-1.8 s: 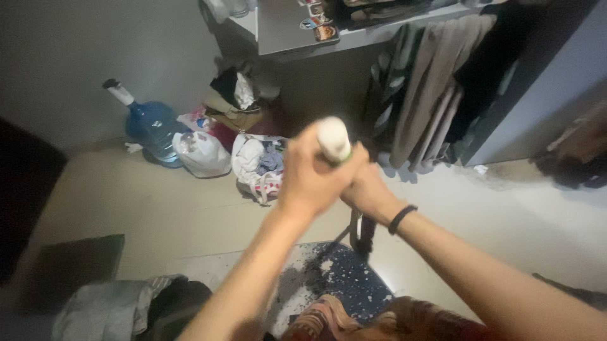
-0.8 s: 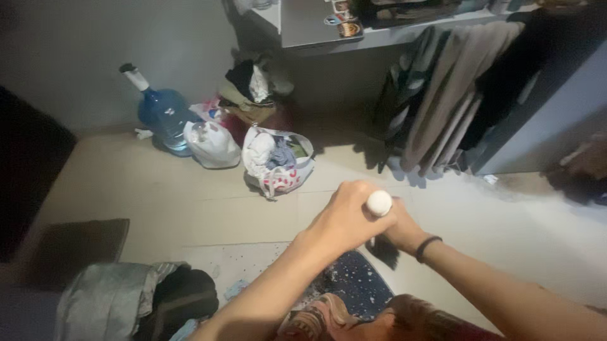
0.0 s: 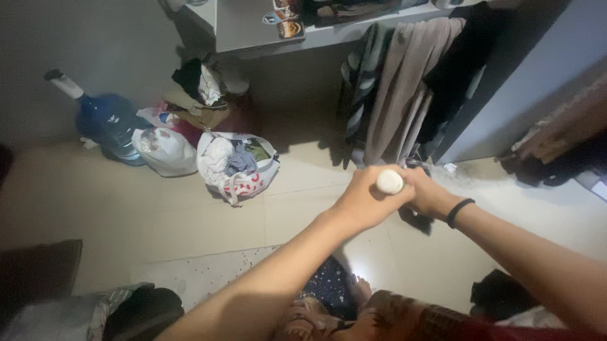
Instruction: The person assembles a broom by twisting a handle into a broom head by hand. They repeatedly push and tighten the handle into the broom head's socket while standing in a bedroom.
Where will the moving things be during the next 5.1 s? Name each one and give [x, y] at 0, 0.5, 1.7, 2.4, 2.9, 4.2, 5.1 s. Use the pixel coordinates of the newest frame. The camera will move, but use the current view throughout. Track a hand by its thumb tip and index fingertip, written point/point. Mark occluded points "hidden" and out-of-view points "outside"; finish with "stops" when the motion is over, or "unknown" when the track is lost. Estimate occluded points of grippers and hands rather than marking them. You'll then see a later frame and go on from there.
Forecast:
green-handled broom with black bristles: [396, 188] [336, 169] [253, 191] [231, 120] [250, 115] [250, 142] [166, 215]
left hand: [414, 191]/[411, 180] [353, 150]/[348, 158] [242, 187]/[244, 186] [201, 101]/[206, 110] [231, 85]/[234, 98] [254, 173]/[257, 150] [116, 251]/[145, 220]
right hand: [388, 196]/[380, 181] [333, 186]/[325, 182] [263, 204]/[266, 199] [245, 140]/[242, 136] [263, 143]/[262, 141] [267, 162]/[261, 157] [237, 233]/[242, 225]

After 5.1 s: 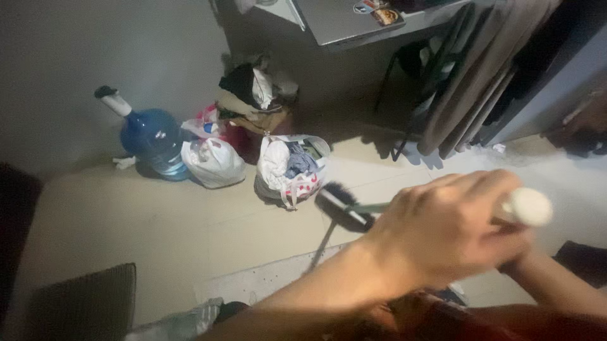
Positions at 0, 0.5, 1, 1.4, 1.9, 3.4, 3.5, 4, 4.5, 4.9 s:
green-handled broom with black bristles: [389, 208] [472, 211] [373, 197] [355, 142] [469, 186] [108, 174] [104, 168] [129, 229] [73, 192] [130, 206]
left hand: [534, 233]/[518, 199] [519, 222]/[509, 207] [406, 190]/[403, 190] [399, 125]/[386, 133] [535, 176]/[520, 180] [58, 139]/[66, 149] [56, 142]/[69, 154] [103, 226]/[115, 227] [59, 197]/[42, 176] [110, 197]/[109, 192]
right hand: [433, 222]/[430, 214] [451, 227]/[449, 215] [362, 214]/[355, 197] [329, 179]/[323, 146] [445, 199]/[442, 198] [137, 192]/[142, 180] [136, 189]/[143, 178] [153, 245]/[142, 227] [98, 211]/[78, 182] [148, 218]/[135, 194]

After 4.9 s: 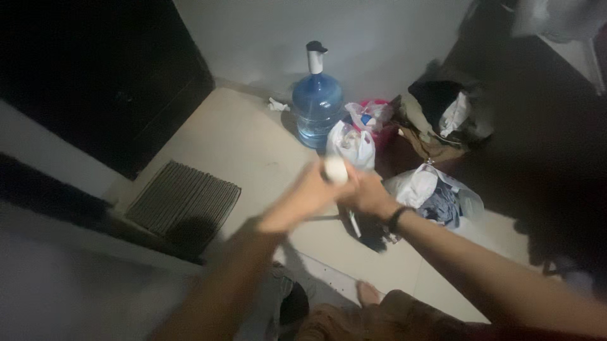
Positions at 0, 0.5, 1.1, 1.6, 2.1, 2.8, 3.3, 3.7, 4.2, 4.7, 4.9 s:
green-handled broom with black bristles: [343, 189] [345, 191] [316, 109] [333, 149] [330, 155] [373, 147] [343, 177] [312, 137] [311, 151] [254, 89] [238, 73]
left hand: [357, 184]/[351, 175] [345, 188]/[351, 180] [323, 64]/[314, 63] [349, 137]/[344, 134] [344, 141]/[343, 136] [325, 181]/[324, 174] [328, 175]/[326, 170] [313, 165]/[309, 159] [283, 119]/[284, 102] [231, 56]/[236, 51] [209, 42]/[216, 39]
right hand: [337, 202]/[337, 172] [335, 205]/[336, 199] [305, 123]/[319, 123] [341, 176]/[334, 152] [327, 176]/[320, 171] [394, 132]/[392, 137] [338, 177]/[330, 182] [322, 140]/[320, 141] [307, 151]/[305, 154] [267, 114]/[268, 112] [253, 100]/[255, 98]

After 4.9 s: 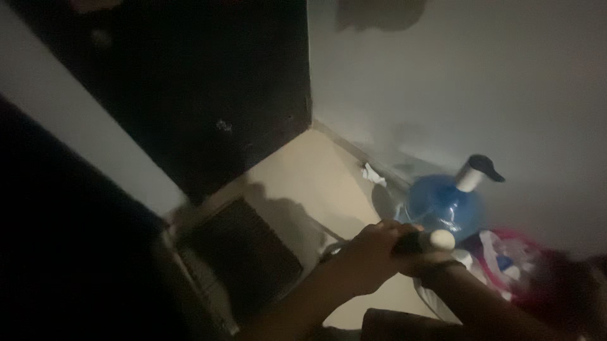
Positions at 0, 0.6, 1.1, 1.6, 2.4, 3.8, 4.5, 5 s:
green-handled broom with black bristles: [408, 244] [379, 161] [311, 136] [265, 115] [253, 140] [286, 173] [304, 134] [349, 231]
left hand: [425, 259]/[422, 230] [365, 129]/[371, 131] [282, 100]/[301, 105] [222, 50]/[256, 66] [231, 98]/[238, 107] [249, 129]/[256, 137] [247, 67]/[258, 85] [297, 178]/[323, 185]
right hand: [396, 254]/[396, 246] [367, 201]/[364, 198] [314, 149]/[330, 146] [286, 145]/[289, 157] [266, 164]/[264, 174] [294, 199]/[304, 197] [323, 171]/[334, 169] [367, 271]/[373, 271]

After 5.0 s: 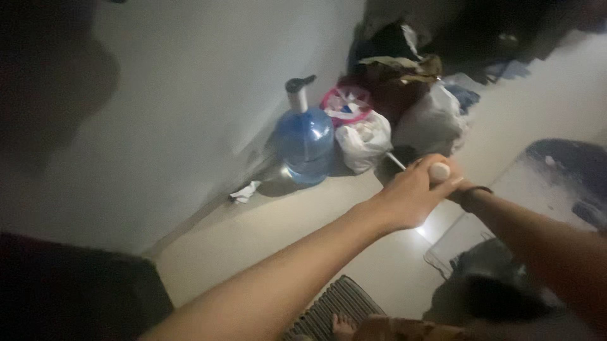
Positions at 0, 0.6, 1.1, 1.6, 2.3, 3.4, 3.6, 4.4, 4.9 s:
green-handled broom with black bristles: [427, 170] [350, 211] [247, 231] [250, 292] [173, 272] [96, 312] outside outside outside
left hand: [457, 180]/[447, 160] [373, 219]/[365, 210] [201, 257]/[224, 236] outside/[223, 336] [74, 310]/[122, 268] outside outside outside outside
right hand: [424, 176]/[419, 173] [348, 220]/[344, 213] [266, 226]/[264, 211] [269, 291]/[269, 275] [196, 254]/[196, 235] [134, 308]/[144, 287] [64, 310]/[98, 294] outside outside

